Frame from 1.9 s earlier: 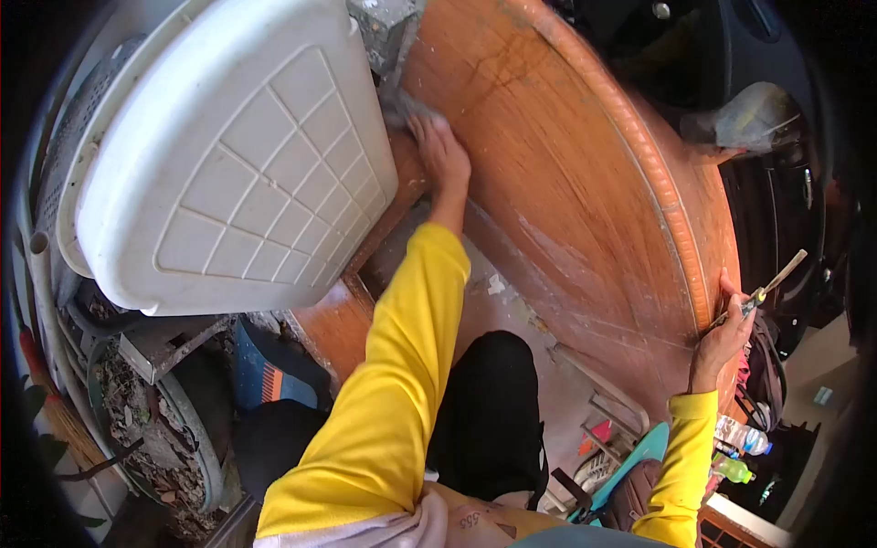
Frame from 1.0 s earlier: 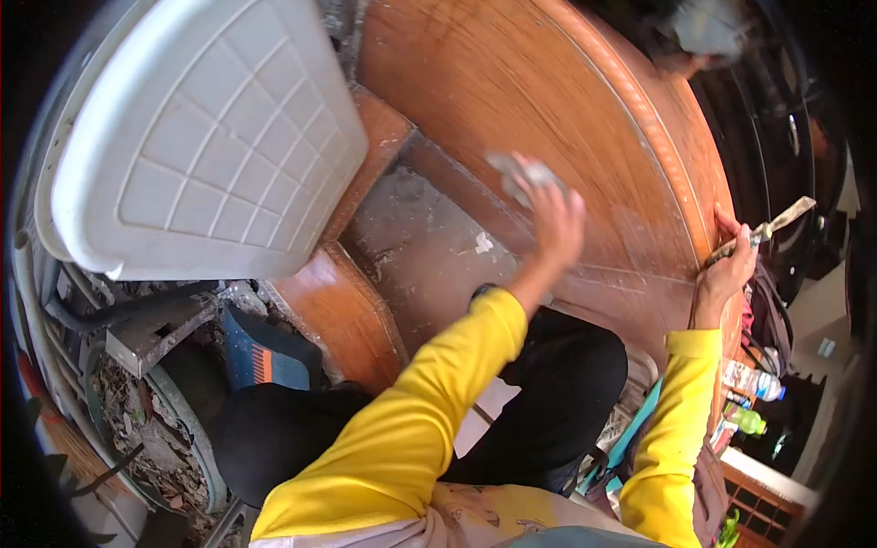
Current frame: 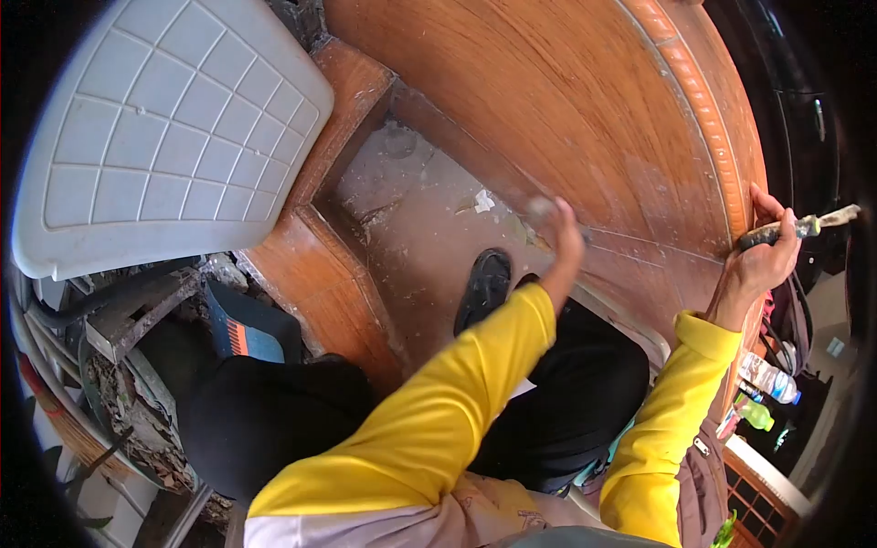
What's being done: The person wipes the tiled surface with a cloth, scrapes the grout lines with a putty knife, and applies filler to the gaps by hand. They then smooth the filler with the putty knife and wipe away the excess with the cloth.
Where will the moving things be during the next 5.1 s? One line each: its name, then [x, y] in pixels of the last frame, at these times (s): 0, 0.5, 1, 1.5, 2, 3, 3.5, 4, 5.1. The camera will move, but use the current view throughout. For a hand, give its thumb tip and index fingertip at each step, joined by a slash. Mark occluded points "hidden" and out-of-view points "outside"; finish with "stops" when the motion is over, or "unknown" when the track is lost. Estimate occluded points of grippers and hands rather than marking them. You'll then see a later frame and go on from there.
grey cloth rag: [543, 212] [439, 136] [433, 135] [412, 58] [486, 114] outside outside outside [448, 115]
putty knife with black and yellow handle: [804, 227] [784, 242] [789, 242] [798, 244] [803, 246] [805, 230] [808, 239] [804, 248] [562, 12]
left hand: [560, 200]/[538, 196] [449, 125]/[440, 128] [441, 128]/[427, 129] [472, 77]/[419, 42] [549, 157]/[514, 103] outside outside outside [410, 104]/[408, 96]
right hand: [787, 215]/[767, 195] [790, 228]/[772, 212] [791, 230]/[775, 213] [790, 234]/[773, 215] [787, 232]/[770, 212] [783, 213]/[773, 205] [787, 224]/[775, 209] [787, 230]/[774, 215] [593, 63]/[617, 25]

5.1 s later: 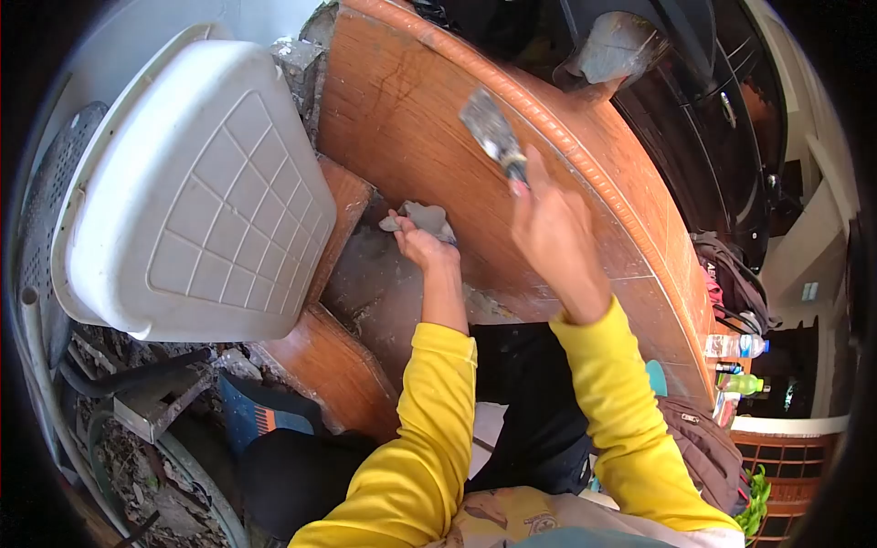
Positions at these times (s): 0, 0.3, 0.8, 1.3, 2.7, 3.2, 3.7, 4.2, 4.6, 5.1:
grey cloth rag: [425, 221] [427, 216] [425, 223] [424, 222] [411, 203] [413, 206] [407, 205] [399, 201] [390, 84] [397, 123]
putty knife with black and yellow handle: [510, 156] [480, 147] [492, 166] [496, 183] [488, 160] [417, 100] [415, 102] [372, 78] [538, 203] [533, 205]
left hand: [398, 215]/[392, 207] [395, 219]/[387, 209] [407, 210]/[412, 208] [406, 214]/[410, 208] [398, 195]/[394, 186] [399, 199]/[395, 191] [395, 199]/[392, 190] [382, 201]/[378, 190] [454, 88]/[410, 57] [432, 135]/[398, 114]
right hand: [529, 187]/[541, 155] [492, 172]/[508, 139] [498, 190]/[510, 178] [489, 197]/[483, 169] [476, 171]/[467, 145] [410, 108]/[401, 93] [405, 106]/[399, 96] [367, 88]/[364, 83] [530, 222]/[531, 189] [530, 217]/[520, 189]

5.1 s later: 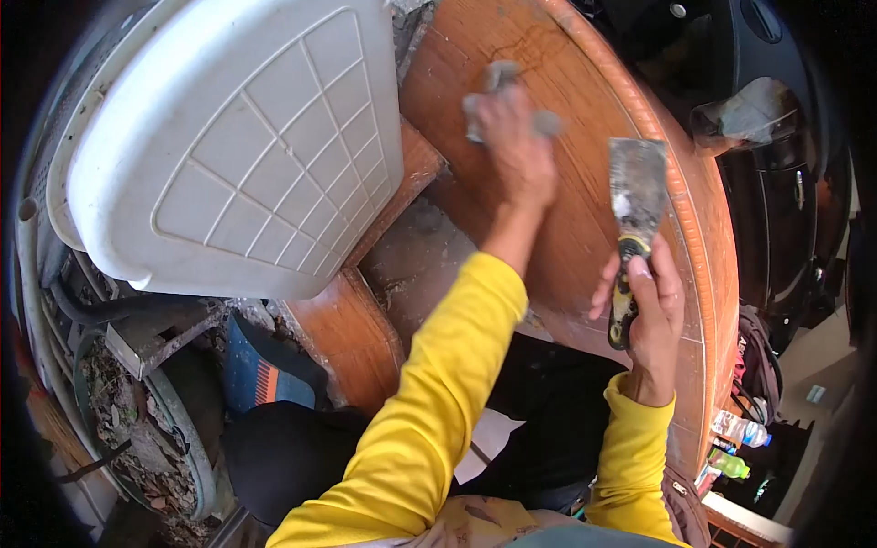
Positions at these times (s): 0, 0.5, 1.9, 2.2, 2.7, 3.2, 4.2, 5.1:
grey cloth rag: [499, 101] [453, 139] hidden [482, 156] [422, 126] [525, 55] [460, 159] hidden
putty knife with black and yellow handle: [632, 242] [473, 112] [433, 117] [427, 115] [601, 247] [657, 268] [567, 265] [491, 175]
left hand: [534, 126]/[502, 92] [503, 170]/[499, 157] [509, 184]/[486, 167] [498, 172]/[469, 159] [442, 127]/[428, 124] [584, 103]/[545, 50] [483, 177]/[462, 158] [525, 236]/[516, 222]
right hand: [627, 256]/[621, 220] [465, 111]/[456, 91] [427, 118]/[434, 102] [420, 119]/[424, 97] [592, 265]/[608, 225] [642, 287]/[661, 245] [564, 282]/[563, 258] [486, 177]/[483, 155]

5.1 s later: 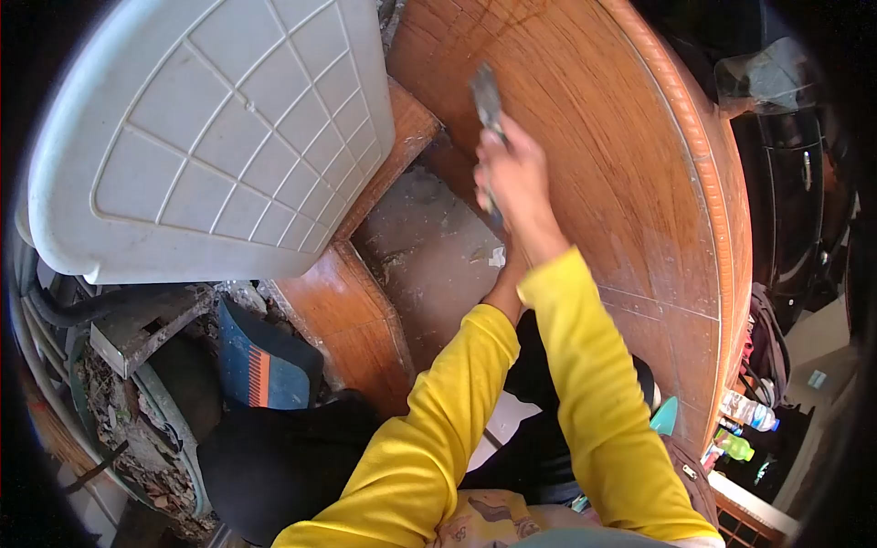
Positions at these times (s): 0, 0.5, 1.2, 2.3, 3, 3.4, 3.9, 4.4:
grey cloth rag: hidden hidden [400, 78] [410, 145] [506, 198] [636, 261] [646, 300] [728, 301]
putty knife with black and yellow handle: [492, 133] [467, 120] [612, 210] [621, 223] [678, 301] [745, 375] [733, 381] [737, 383]
left hand: [530, 203]/[520, 188] [535, 214]/[526, 200] [431, 82]/[423, 83] [436, 152]/[417, 122] [513, 188]/[509, 189] [648, 264]/[639, 253] [648, 316]/[652, 304] [718, 319]/[719, 323]
right hand: [486, 134]/[481, 112] [460, 126]/[458, 104] [608, 226]/[603, 196] [618, 242]/[616, 214] [668, 319]/[676, 289] [739, 374]/[741, 364] [730, 379]/[733, 369] [735, 385]/[744, 370]

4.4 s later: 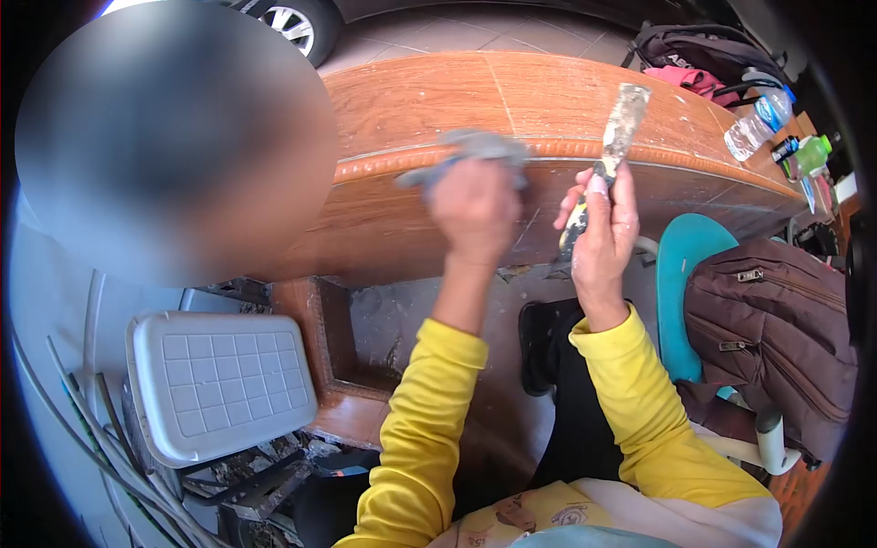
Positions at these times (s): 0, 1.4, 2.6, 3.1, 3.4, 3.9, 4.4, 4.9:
grey cloth rag: [473, 153] [590, 100] [692, 100] [582, 94] [402, 118] [392, 124] stops
putty knife with black and yellow handle: [606, 169] [623, 156] [677, 181] [639, 172] [505, 248] [516, 271] [503, 296] [467, 311]
left hand: [495, 171]/[496, 174] [570, 106]/[568, 103] [685, 115]/[698, 108] [560, 111]/[581, 98] [385, 140]/[393, 110] [380, 141]/[376, 118] [381, 144]/[380, 121] [379, 144]/[375, 125]
right hand: [595, 180]/[605, 143] [612, 169]/[613, 143] [662, 189]/[670, 167] [629, 186]/[639, 148] [490, 269]/[525, 219] [507, 298]/[509, 271] [499, 319]/[502, 295] [456, 318]/[474, 292]

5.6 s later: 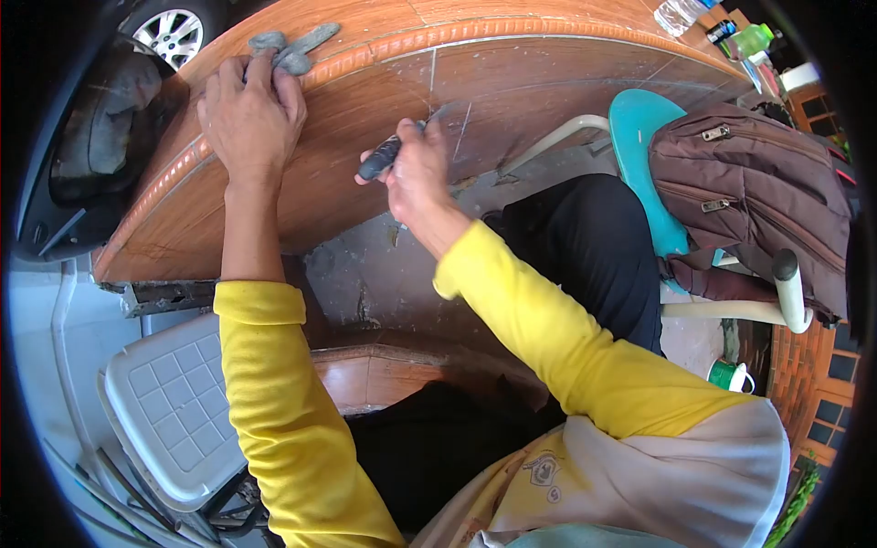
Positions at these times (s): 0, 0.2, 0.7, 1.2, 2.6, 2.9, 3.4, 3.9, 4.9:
putty knife with black and yellow handle: [406, 138] [394, 162] [420, 163] [437, 151] [419, 191] [452, 189] [520, 116] [521, 99] [481, 157]
right hand: [404, 121]/[404, 120] [374, 165]/[412, 130] [402, 157]/[438, 143] [426, 142]/[460, 130] [412, 181]/[432, 165] [449, 175]/[445, 175] [509, 103]/[493, 107] [515, 85]/[497, 94] [476, 147]/[473, 150]

